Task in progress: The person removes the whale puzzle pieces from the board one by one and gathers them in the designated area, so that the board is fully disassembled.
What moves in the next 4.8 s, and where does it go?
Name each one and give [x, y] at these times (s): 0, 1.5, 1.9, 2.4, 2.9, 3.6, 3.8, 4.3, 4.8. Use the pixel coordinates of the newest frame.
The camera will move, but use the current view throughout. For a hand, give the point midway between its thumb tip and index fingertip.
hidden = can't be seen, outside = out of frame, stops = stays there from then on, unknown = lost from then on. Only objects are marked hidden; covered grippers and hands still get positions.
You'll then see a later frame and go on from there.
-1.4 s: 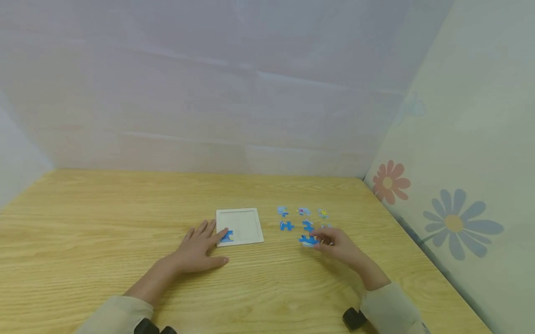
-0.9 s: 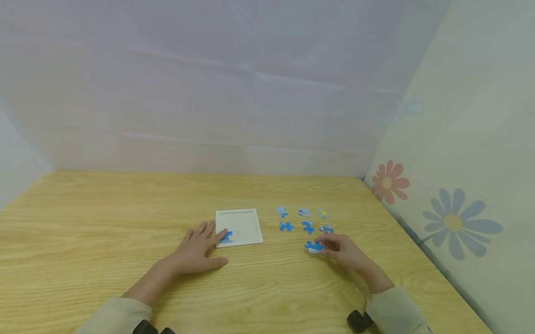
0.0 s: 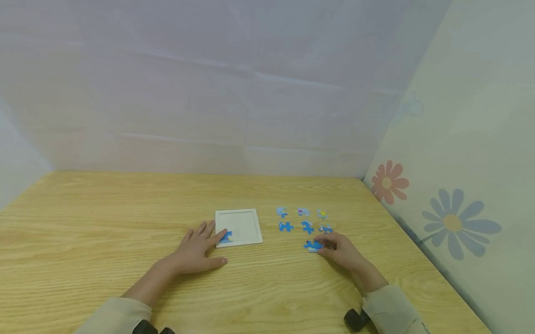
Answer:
right hand: [309, 246] [294, 218] [263, 217] [231, 225] [224, 235] stops

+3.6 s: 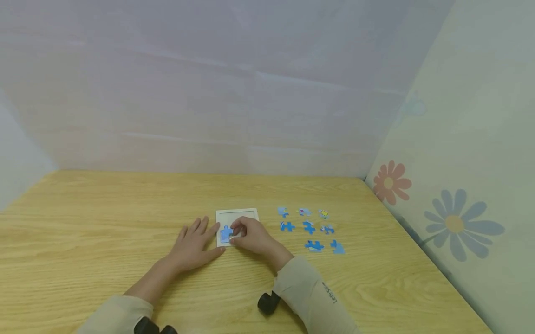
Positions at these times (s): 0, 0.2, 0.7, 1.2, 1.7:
blue whale puzzle corner piece: [227, 234] [226, 234] [226, 234] [227, 234] [236, 225]
right hand: [224, 236] [223, 236] [224, 235] [224, 233] [233, 227]

